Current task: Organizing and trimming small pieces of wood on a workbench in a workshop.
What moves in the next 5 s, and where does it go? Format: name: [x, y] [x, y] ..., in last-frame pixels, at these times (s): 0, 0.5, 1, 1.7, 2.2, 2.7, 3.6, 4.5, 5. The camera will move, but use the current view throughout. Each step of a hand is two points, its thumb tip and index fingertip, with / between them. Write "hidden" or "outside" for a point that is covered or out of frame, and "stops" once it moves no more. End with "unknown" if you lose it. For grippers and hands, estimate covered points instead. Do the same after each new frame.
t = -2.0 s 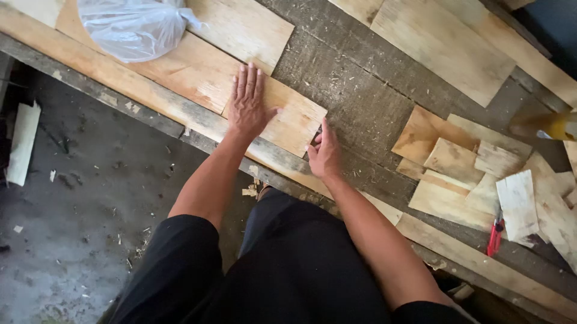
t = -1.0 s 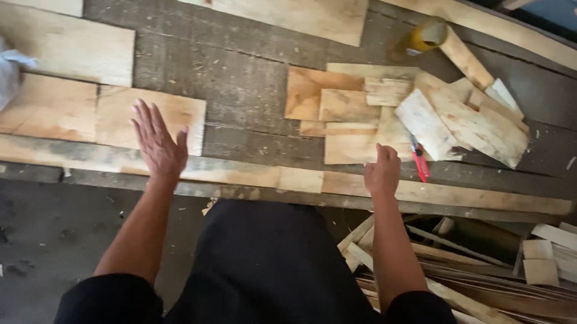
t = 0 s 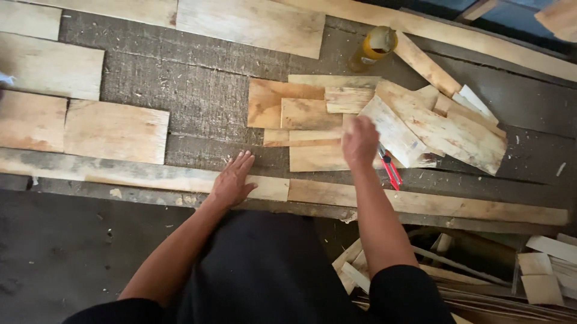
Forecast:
long orange-brown veneer sheet: [285, 101] [285, 101] [285, 101] [289, 102] [300, 97] [208, 93] [217, 118] [210, 92] [213, 93]
small tan veneer piece: [310, 114] [310, 114] [310, 114] [319, 111] [367, 103] [316, 122] hidden [307, 123] [307, 123]
whitish veneer piece: [394, 131] [379, 134] [398, 133] stops
left hand: [255, 186]/[251, 157] [255, 190]/[253, 159] [254, 189]/[250, 159] [255, 123]/[246, 115] [244, 105]/[247, 105] [123, 109]/[127, 106] [122, 141]/[122, 141] [115, 103]/[115, 98] [112, 102]/[112, 98]
right hand: [345, 133]/[352, 118] [383, 114]/[390, 105] [310, 129]/[312, 91] [328, 120]/[319, 88] [366, 102]/[377, 81] [328, 130]/[317, 104] [302, 113]/[299, 111] [296, 99]/[300, 95] [303, 104]/[309, 97]

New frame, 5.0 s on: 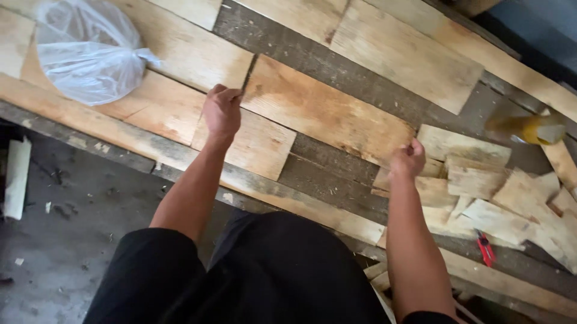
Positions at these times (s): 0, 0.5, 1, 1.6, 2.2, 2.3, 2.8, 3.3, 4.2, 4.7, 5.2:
long orange-brown veneer sheet: [328, 110] [326, 112] [326, 111] [326, 112] [325, 112] [324, 111] [322, 111] [314, 123] stops
red utility knife: [485, 248] [485, 248] [485, 248] [485, 248] [485, 248] [485, 248] [485, 248] [485, 248] [471, 247] [486, 263] [514, 242]
left hand: [239, 96]/[240, 92] [239, 93]/[243, 91] [241, 93]/[243, 88] [240, 88]/[252, 82] [239, 91]/[249, 82] [238, 90]/[248, 82] [239, 91]/[248, 81] [241, 97]/[236, 72] [318, 199]/[320, 185] [347, 222]/[345, 206] [372, 212]/[349, 195]
right hand: [403, 144]/[411, 138] [404, 144]/[408, 140] [403, 147]/[409, 145] [397, 147]/[407, 145] [393, 147]/[406, 145] [392, 149]/[404, 144] [401, 152]/[401, 143] [400, 174]/[411, 160] [464, 252]/[470, 246] [469, 257]/[473, 250] [482, 237]/[508, 220]

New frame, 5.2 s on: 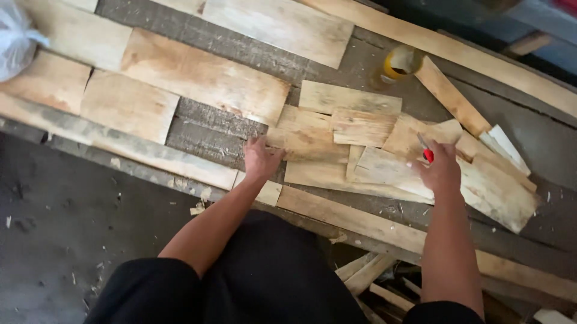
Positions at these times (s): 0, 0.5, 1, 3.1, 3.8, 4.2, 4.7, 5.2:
red utility knife: [427, 153] [435, 150] [464, 141] [543, 221] [391, 120] [294, 108] [284, 105] [282, 105]
long pale notched veneer strip: [469, 176] [469, 176] [493, 161] [418, 127] [304, 118] [285, 115] stops
small tan veneer piece: [308, 140] [329, 141] [348, 150] hidden hidden hidden hidden hidden
left hand: [287, 150]/[264, 138] [308, 160]/[300, 155] [307, 156]/[307, 146] [272, 126]/[248, 90] [221, 124]/[204, 115] [260, 123]/[260, 114] [280, 132]/[284, 114] [278, 136]/[283, 115]
right hand: [409, 165]/[429, 141] [421, 163]/[437, 136] [460, 151]/[468, 139] [526, 150]/[542, 141] [388, 125]/[398, 124] [301, 121]/[307, 106] [291, 119]/[293, 103] [290, 118]/[293, 103]

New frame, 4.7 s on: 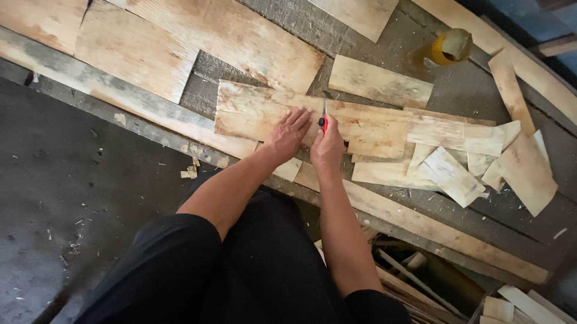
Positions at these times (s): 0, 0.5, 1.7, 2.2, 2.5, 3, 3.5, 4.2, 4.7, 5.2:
red utility knife: [325, 123] [322, 125] [323, 121] [323, 121] [324, 123] [326, 121] [322, 119] [321, 130] [318, 144] [319, 158]
right hand: [320, 130]/[327, 114] [321, 130]/[327, 115] [321, 130]/[328, 112] [322, 129]/[327, 112] [323, 130]/[328, 113] [324, 128]/[330, 111] [323, 126]/[325, 109] [323, 137]/[323, 122] [319, 153]/[322, 136] [320, 169]/[321, 149]

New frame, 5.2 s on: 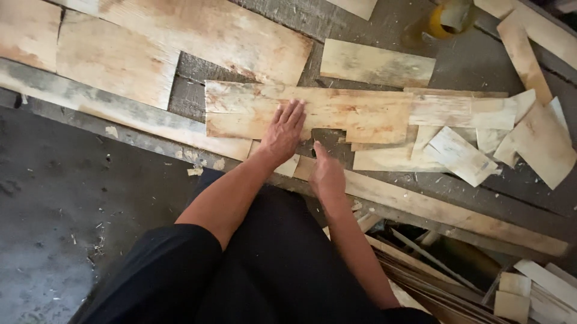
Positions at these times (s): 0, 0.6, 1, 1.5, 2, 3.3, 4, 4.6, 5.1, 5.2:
red utility knife: [316, 150] [313, 111] [311, 111] [311, 122] [311, 142] [311, 108] [311, 142] [342, 158] [404, 132] [407, 132]
long pale notched veneer strip: [307, 112] [302, 114] [301, 114] [300, 113] [302, 113] [302, 113] [303, 117] [353, 118] [358, 118] [360, 119]
left hand: [295, 136]/[301, 111] [295, 139]/[298, 113] [295, 140]/[297, 114] [292, 135]/[297, 112] [294, 135]/[298, 111] [293, 136]/[296, 112] [292, 136]/[297, 114] [291, 144]/[297, 116] [223, 118]/[194, 100] [217, 112]/[193, 100]
right hand: [318, 162]/[316, 141] [312, 121]/[316, 103] [312, 120]/[316, 101] [315, 129]/[313, 117] [315, 152]/[312, 134] [313, 118]/[313, 101] [313, 149]/[312, 132] [335, 161]/[341, 148] [395, 133]/[402, 130] [397, 133]/[403, 132]

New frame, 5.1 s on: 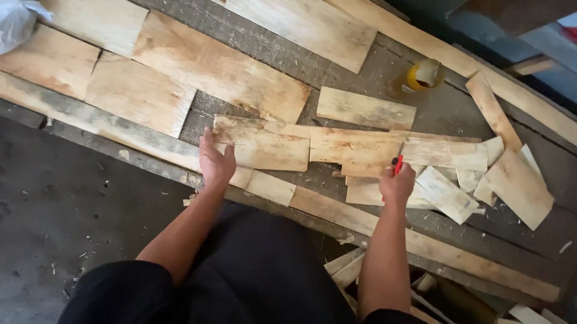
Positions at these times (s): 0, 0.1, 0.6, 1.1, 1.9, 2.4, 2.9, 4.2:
long orange-brown veneer sheet: [221, 67] [221, 67] [221, 67] [221, 67] [221, 67] [221, 67] [221, 67] [241, 131]
red utility knife: [398, 166] [400, 166] [421, 183] [452, 212] [426, 234] stops
long pale notched veneer strip: [355, 151] [357, 152] [370, 163] [441, 157] [441, 174] stops
pale stained rectangular veneer piece: [262, 144] [264, 145] [267, 148] [234, 125] [174, 127] [98, 148] [135, 153] [84, 124]
left hand: [231, 145]/[207, 128] [226, 140]/[206, 128] [228, 138]/[231, 137] [172, 108]/[176, 110] [107, 134]/[111, 135] [51, 195]/[56, 192] [77, 185]/[83, 181] [28, 172]/[33, 166]
right hand: [390, 167]/[397, 164] [392, 167]/[398, 166] [409, 181]/[412, 184] [451, 203]/[456, 207] [350, 134]/[351, 112] [352, 129]/[345, 93] [286, 126]/[297, 85] [311, 179]/[318, 131]

